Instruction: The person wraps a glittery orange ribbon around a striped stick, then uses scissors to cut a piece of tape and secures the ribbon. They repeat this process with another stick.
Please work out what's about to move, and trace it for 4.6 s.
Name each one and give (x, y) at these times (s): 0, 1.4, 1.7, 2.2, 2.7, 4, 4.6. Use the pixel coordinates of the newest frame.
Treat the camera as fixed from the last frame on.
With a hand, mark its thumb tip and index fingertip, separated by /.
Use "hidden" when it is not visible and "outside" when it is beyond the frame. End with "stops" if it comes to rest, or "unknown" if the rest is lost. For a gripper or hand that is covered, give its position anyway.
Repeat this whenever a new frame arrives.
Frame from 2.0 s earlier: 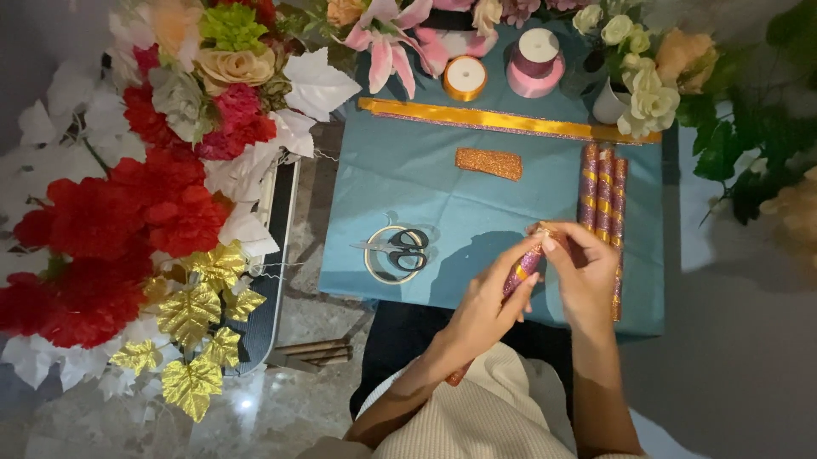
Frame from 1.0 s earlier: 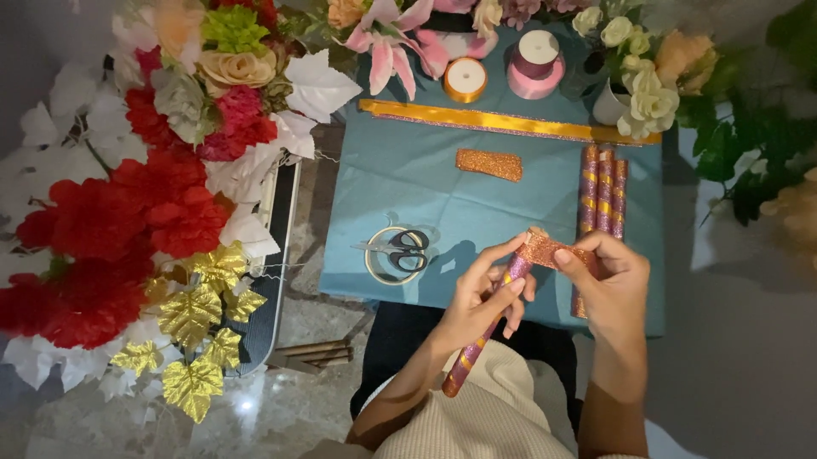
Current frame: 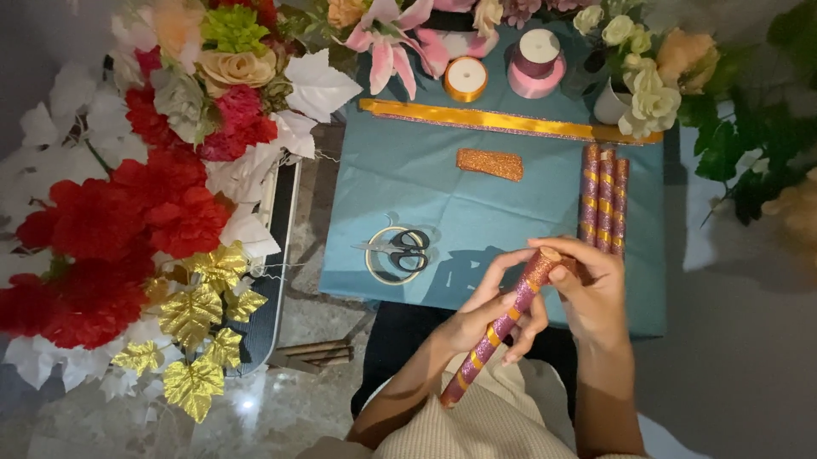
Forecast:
purple and gold striped stick: (498, 330) (494, 281) (498, 299) (496, 312) (519, 287) (502, 307) (487, 313)
glittery orange ribbon strip: (549, 263) (546, 243) (544, 243) (538, 246) (545, 255) (540, 248) (520, 258)
left hand: (513, 296)/(535, 254) (511, 276)/(510, 233) (514, 284)/(511, 233) (511, 295)/(522, 246) (535, 303)/(522, 244) (516, 294)/(525, 250) (512, 275)/(523, 265)
right hand: (544, 268)/(533, 246) (545, 247)/(561, 246) (546, 241)/(560, 245) (541, 247)/(550, 243) (536, 259)/(548, 240) (532, 252)/(537, 233) (516, 262)/(523, 245)

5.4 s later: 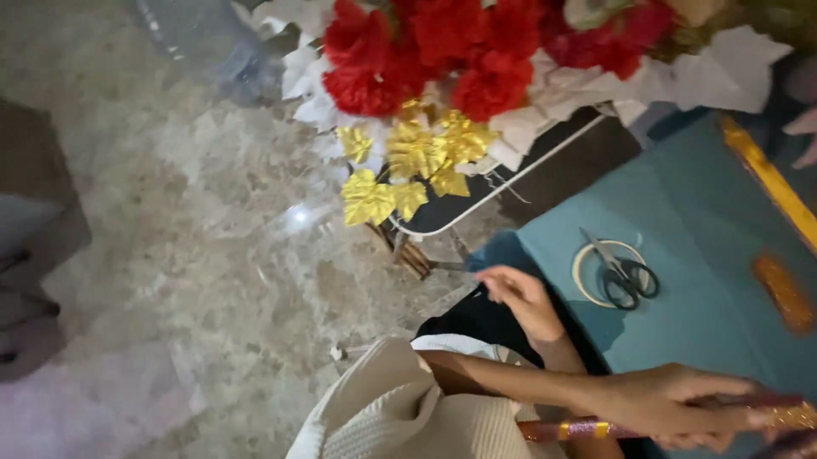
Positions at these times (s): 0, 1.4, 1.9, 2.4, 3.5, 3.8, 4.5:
purple and gold striped stick: (664, 422) (628, 387) (630, 401) (623, 400) (642, 422) (641, 416) (767, 425)
glittery orange ribbon strip: (792, 414) (787, 367) (808, 411) (795, 415) outside outside outside
small piece of white tape: hidden hidden (773, 432) (800, 432) hidden hidden hidden
left hand: (739, 409)/(759, 424) (721, 364)/(734, 377) (732, 393)/(739, 411) (725, 405)/(740, 395) (729, 412)/(753, 407) (737, 407)/(754, 402) outside
right hand: (490, 279)/(476, 279) (544, 357)/(542, 355) (777, 439)/(769, 434) (804, 439)/(801, 444) (788, 417)/(786, 387) (805, 405)/(789, 380) outside

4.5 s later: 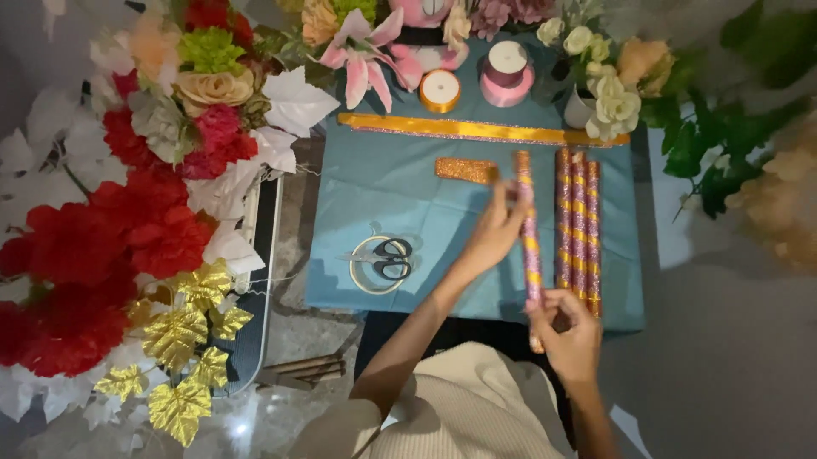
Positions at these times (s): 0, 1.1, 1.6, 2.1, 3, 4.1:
purple and gold striped stick: (531, 251) (550, 223) (558, 234) stops
glittery orange ribbon strip: (522, 164) (550, 159) (561, 162) stops
left hand: (526, 194)/(528, 192) (555, 249)/(540, 215) (378, 387)/(394, 384) (343, 357)/(341, 351) (334, 324)/(340, 326) (356, 373)/(340, 383)
right hand: (530, 303)/(534, 303) (541, 309)/(538, 289) (521, 316)/(522, 299) (473, 357)/(465, 355) (481, 361)/(476, 358) (388, 389)/(381, 361)

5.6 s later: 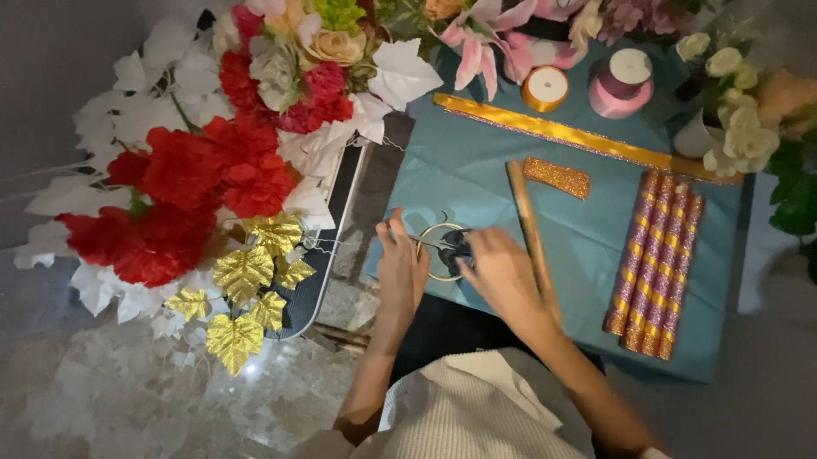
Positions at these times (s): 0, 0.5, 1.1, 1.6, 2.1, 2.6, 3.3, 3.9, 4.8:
black-handled scissors: (452, 250) (517, 266) (570, 349) (589, 343) (590, 342) (593, 341) (583, 316) (591, 309) (560, 331)
roll of white tape: (443, 251) (452, 263) (484, 324) (503, 323) (510, 322) (512, 321) (508, 300) (479, 271) (468, 254)
small piece of white tape: hidden hidden hidden hidden hidden hidden hidden (574, 264) (533, 289)
left hand: (418, 243)/(398, 219) (431, 249)/(431, 230) (502, 290)/(521, 283) (525, 288)/(548, 284) (531, 292)/(554, 286) (533, 291)/(557, 285) (518, 279)/(535, 268) (471, 248)/(480, 243) (538, 289)/(534, 287)
right hand: (461, 261)/(469, 244) (504, 276)/(513, 264) (564, 374)/(575, 353) (574, 366)/(611, 353) (582, 365)/(620, 357) (583, 360)/(625, 359) (575, 329)/(608, 335) (598, 330)/(615, 329) (567, 349)/(584, 334)

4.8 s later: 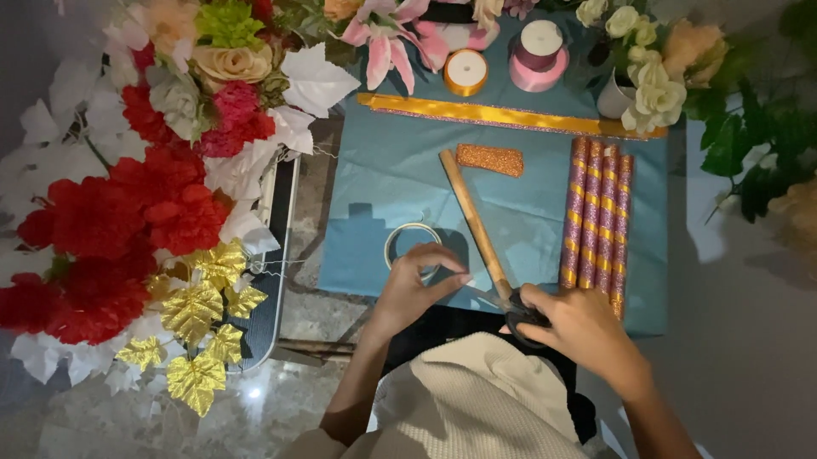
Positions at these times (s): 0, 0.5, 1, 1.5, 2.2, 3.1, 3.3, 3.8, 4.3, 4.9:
black-handled scissors: (513, 311) (500, 328) (470, 322) (366, 330) (301, 321) (418, 326) (490, 305) (509, 315) (504, 310) (503, 306)
roll of white tape: (412, 250) (412, 250) (412, 250) (412, 250) (412, 250) (412, 250) (414, 254) (423, 301) stops
small piece of white tape: (466, 279) (457, 270) (453, 288) (341, 345) hidden hidden hidden hidden hidden hidden
left hand: (470, 278)/(468, 276) (452, 264)/(451, 268) (448, 278)/(455, 250) (257, 316)/(262, 306) (262, 355)/(269, 331) (375, 290)/(348, 260) (430, 277)/(394, 225) (408, 338)/(413, 247) (413, 345)/(419, 242) (412, 351)/(426, 245)
right hand: (519, 328)/(532, 311) (514, 340)/(509, 319) (459, 285)/(466, 299) (352, 350)/(350, 340) (282, 316)/(286, 327) (405, 332)/(404, 335) (477, 314)/(477, 319) (498, 330)/(506, 339) (486, 328)/(521, 336) (487, 320)/(519, 332)

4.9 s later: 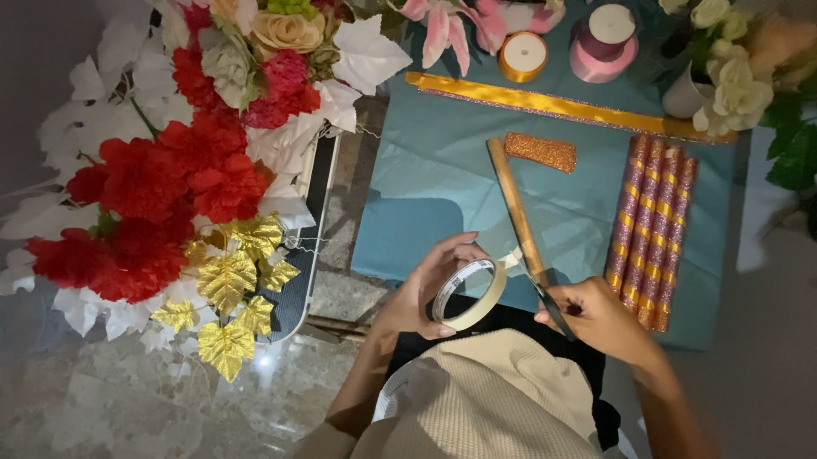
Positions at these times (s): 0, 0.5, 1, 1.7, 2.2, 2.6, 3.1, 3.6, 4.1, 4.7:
black-handled scissors: (546, 303) (543, 331) (545, 327) (553, 329) (548, 320) (557, 300) (540, 309) (525, 313) (519, 313) (487, 308)
roll of white tape: (470, 293) (461, 328) (450, 320) (471, 308) (471, 305) (468, 306) (452, 253) stops
small piece of white tape: hidden (516, 273) (516, 279) (481, 232) (480, 228) (476, 229) (437, 211) (456, 219) (451, 215) (419, 219)
small piece of white tape: hidden hidden hidden hidden (516, 275) (537, 247) (521, 261) (492, 264) (483, 270) (455, 263)
left hand: (453, 341)/(473, 233) (453, 310)/(515, 273) (450, 310)/(512, 278) (444, 345)/(478, 233) (448, 345)/(477, 230) (440, 346)/(473, 230) (465, 281)/(437, 214) (464, 275)/(452, 217) (477, 274)/(447, 213) (451, 265)/(416, 214)
right hand: (528, 317)/(561, 332) (560, 349)/(554, 370) (572, 338)/(557, 365) (537, 353)/(553, 339) (531, 341)/(572, 344) (541, 314)/(553, 320) (530, 326)/(533, 338) (538, 319)/(536, 353) (532, 314)/(529, 352) (480, 311)/(490, 346)

